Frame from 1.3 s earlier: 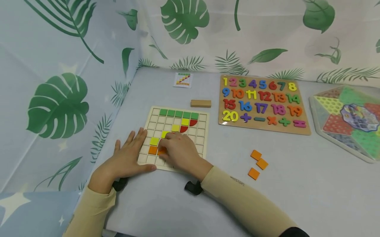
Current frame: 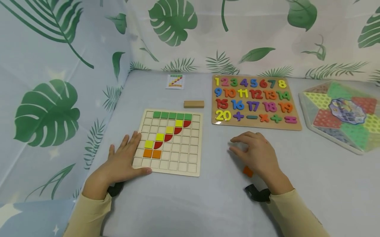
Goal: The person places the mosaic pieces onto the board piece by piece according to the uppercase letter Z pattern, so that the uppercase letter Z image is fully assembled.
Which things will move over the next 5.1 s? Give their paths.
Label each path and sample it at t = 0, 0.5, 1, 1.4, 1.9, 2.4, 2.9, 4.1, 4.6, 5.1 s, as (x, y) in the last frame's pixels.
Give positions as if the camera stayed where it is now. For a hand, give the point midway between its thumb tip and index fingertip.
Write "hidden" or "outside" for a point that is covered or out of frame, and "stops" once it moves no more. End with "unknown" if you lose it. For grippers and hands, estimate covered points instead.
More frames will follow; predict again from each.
orange square mosaic tile: (250, 152) (250, 152) (236, 151) (196, 154) (168, 156) stops
orange square mosaic tile: (256, 161) (256, 161) (256, 161) (256, 161) (256, 161) (256, 161) (256, 161) (256, 161) (257, 160) (228, 153)
right hand: (237, 146) (255, 153) (241, 152) (201, 154) (172, 154) (171, 154) (190, 153) (261, 159) (263, 161) (235, 154)

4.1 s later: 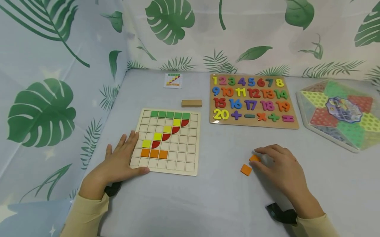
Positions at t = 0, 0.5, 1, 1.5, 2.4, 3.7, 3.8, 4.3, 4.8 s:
orange square mosaic tile: (255, 159) (254, 159) (226, 152) (182, 155) (172, 155) stops
orange square mosaic tile: (246, 170) (246, 170) (246, 170) (246, 170) (246, 170) (246, 169) (247, 169) (239, 165) hidden
right hand: (259, 158) (260, 160) (232, 154) (187, 155) (180, 154) (250, 169) (251, 170) (243, 166) unknown

